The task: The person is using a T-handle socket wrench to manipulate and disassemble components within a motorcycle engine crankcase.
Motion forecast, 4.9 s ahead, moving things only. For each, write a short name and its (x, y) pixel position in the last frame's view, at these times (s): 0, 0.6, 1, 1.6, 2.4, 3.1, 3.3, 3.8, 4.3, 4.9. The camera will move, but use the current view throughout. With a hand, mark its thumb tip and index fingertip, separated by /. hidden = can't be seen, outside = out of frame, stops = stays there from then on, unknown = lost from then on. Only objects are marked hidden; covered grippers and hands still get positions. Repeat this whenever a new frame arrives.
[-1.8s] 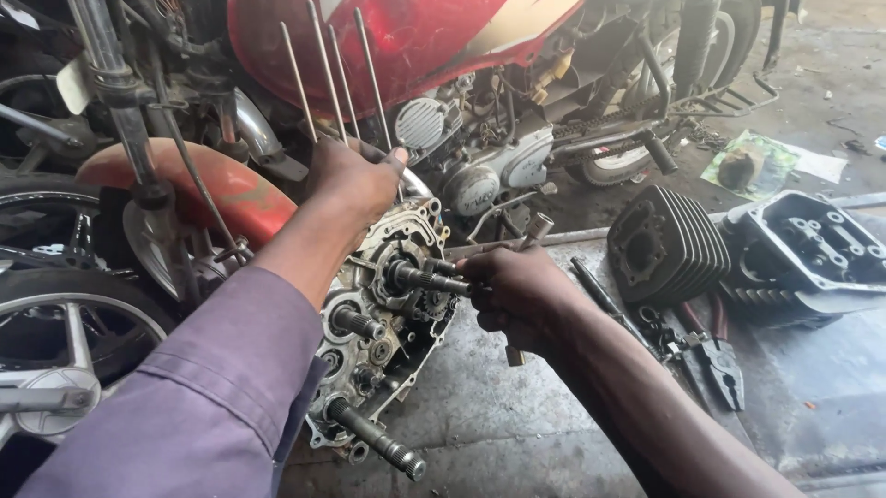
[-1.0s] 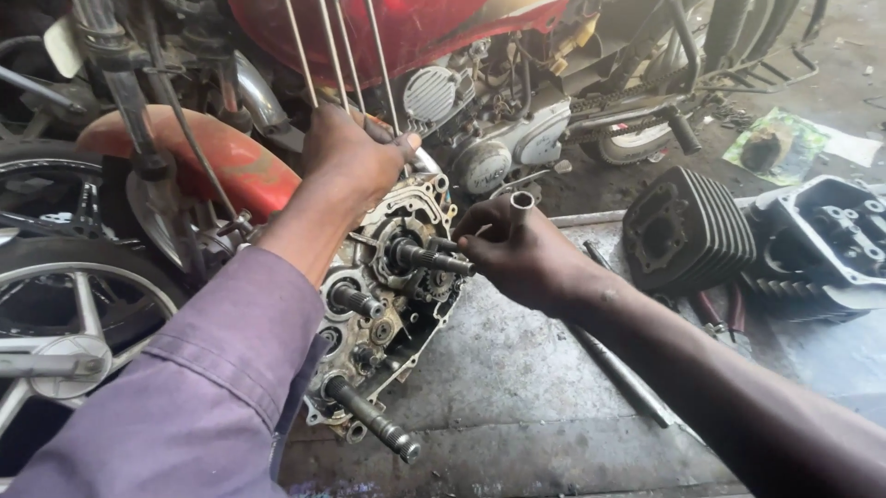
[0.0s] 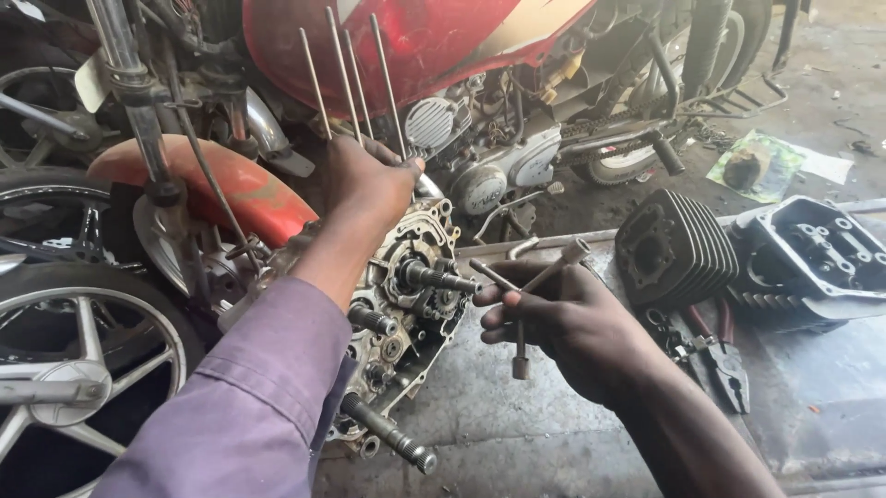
Y-shaped metal socket wrench: (522, 293) (518, 277) (514, 269) (514, 278) (526, 273) (515, 281) (515, 280) (518, 279) (533, 268) (531, 271)
left hand: (413, 161)/(399, 169) (293, 236)/(236, 205) (332, 267)/(290, 228) (332, 270)/(303, 235) (330, 280)/(298, 233) stops
right hand: (500, 298)/(487, 275) (513, 261)/(510, 307) (510, 256)/(513, 287) (505, 264)/(503, 295) (502, 275)/(507, 317) (503, 257)/(497, 323) (505, 256)/(499, 321) (516, 259)/(507, 296) (514, 271)/(515, 281) (507, 262)/(508, 309)

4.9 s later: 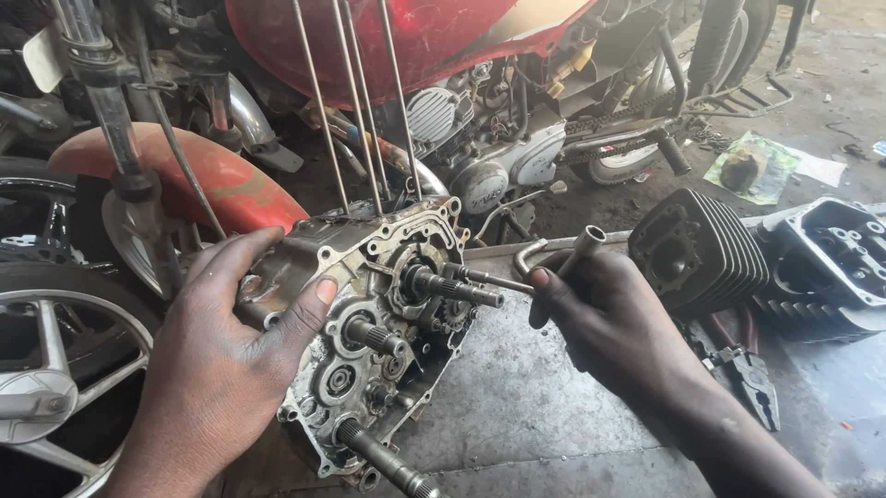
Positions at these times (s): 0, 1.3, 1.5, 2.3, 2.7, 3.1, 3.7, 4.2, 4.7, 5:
Y-shaped metal socket wrench: (556, 282) (542, 296) (539, 293) (552, 289) (549, 294) (538, 293) (545, 293) (541, 289) (562, 280) (545, 295)
right hand: (529, 272)/(530, 325) (521, 277)/(523, 333) (538, 269)/(527, 308) (524, 268)/(520, 331) (524, 258)/(520, 332) (543, 267)/(528, 274) (525, 269)/(523, 339) (544, 256)/(513, 277) (524, 289)/(537, 330) (526, 266)/(524, 343)

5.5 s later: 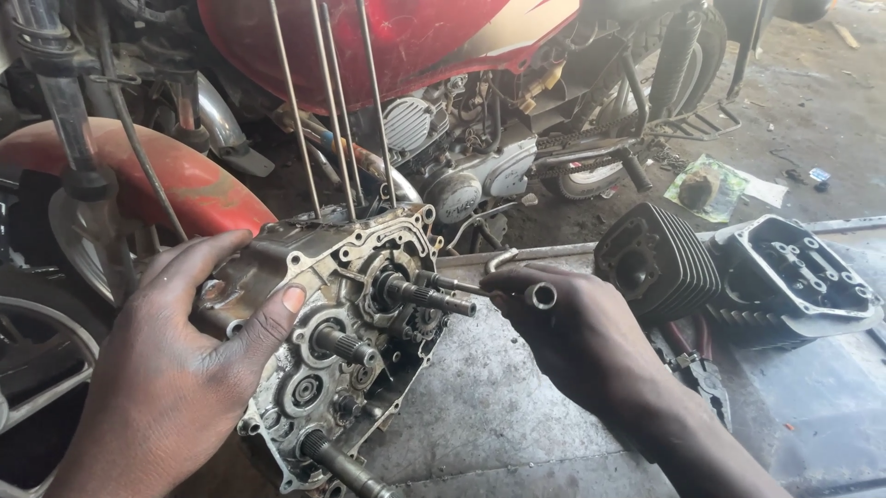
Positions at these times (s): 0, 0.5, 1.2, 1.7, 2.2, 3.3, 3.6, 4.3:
right hand: (493, 297)/(480, 283) (511, 272)/(486, 299) (493, 293)/(501, 348) (495, 297)/(484, 295) (498, 286)/(501, 349) (493, 311)/(486, 318) (492, 298)/(513, 362) (491, 312)/(480, 301)

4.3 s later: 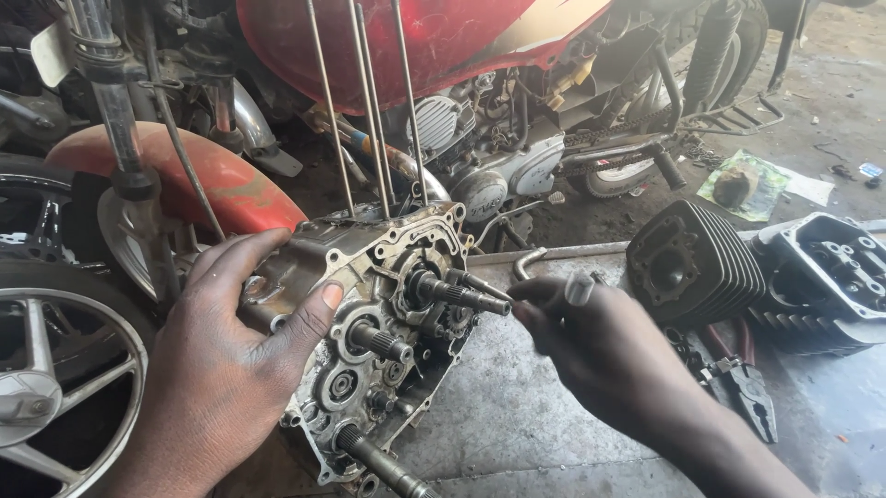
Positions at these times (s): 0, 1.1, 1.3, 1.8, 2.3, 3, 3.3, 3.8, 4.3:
right hand: (521, 312)/(509, 301) (548, 279)/(540, 288) (519, 314)/(527, 332) (536, 279)/(534, 316) (531, 308)/(516, 296) (540, 274)/(540, 316) (530, 282)/(515, 300) (529, 277)/(536, 339) (544, 279)/(545, 296)

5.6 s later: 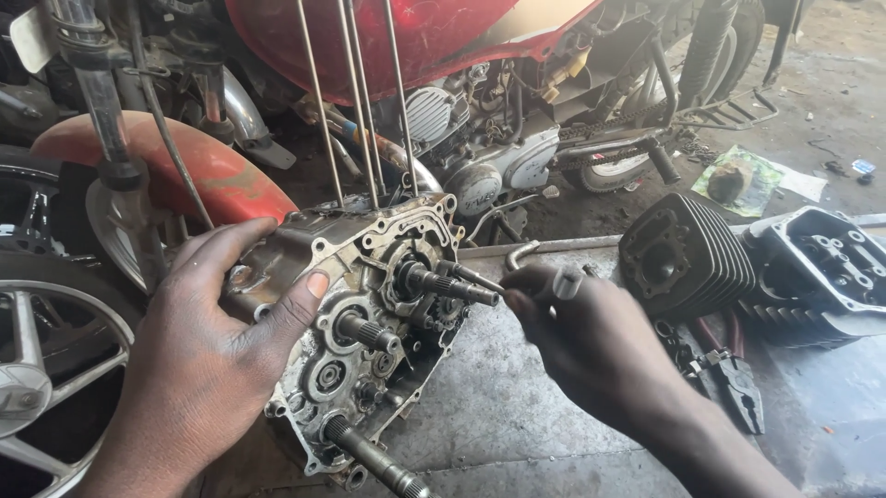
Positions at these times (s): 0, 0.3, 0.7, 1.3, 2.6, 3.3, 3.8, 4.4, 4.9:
right hand: (516, 300)/(505, 297) (533, 267)/(541, 332) (540, 267)/(533, 278) (535, 259)/(537, 336) (537, 263)/(520, 281) (532, 262)/(527, 330) (543, 256)/(513, 279) (521, 284)/(533, 328) (530, 257)/(533, 296)

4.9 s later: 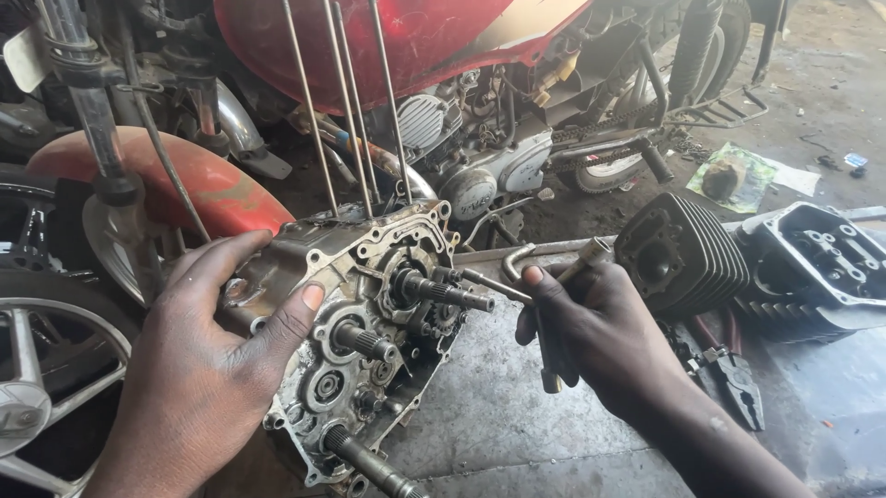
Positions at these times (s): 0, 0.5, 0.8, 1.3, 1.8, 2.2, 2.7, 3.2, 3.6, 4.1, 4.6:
right hand: (521, 264)/(525, 303) (530, 270)/(517, 303) (532, 269)/(513, 294) (530, 269)/(518, 276) (520, 274)/(523, 336) (521, 271)/(525, 309) (517, 284)/(509, 296) (524, 265)/(520, 296) (509, 291)/(498, 284) (523, 267)/(514, 314) (530, 271)/(522, 291)

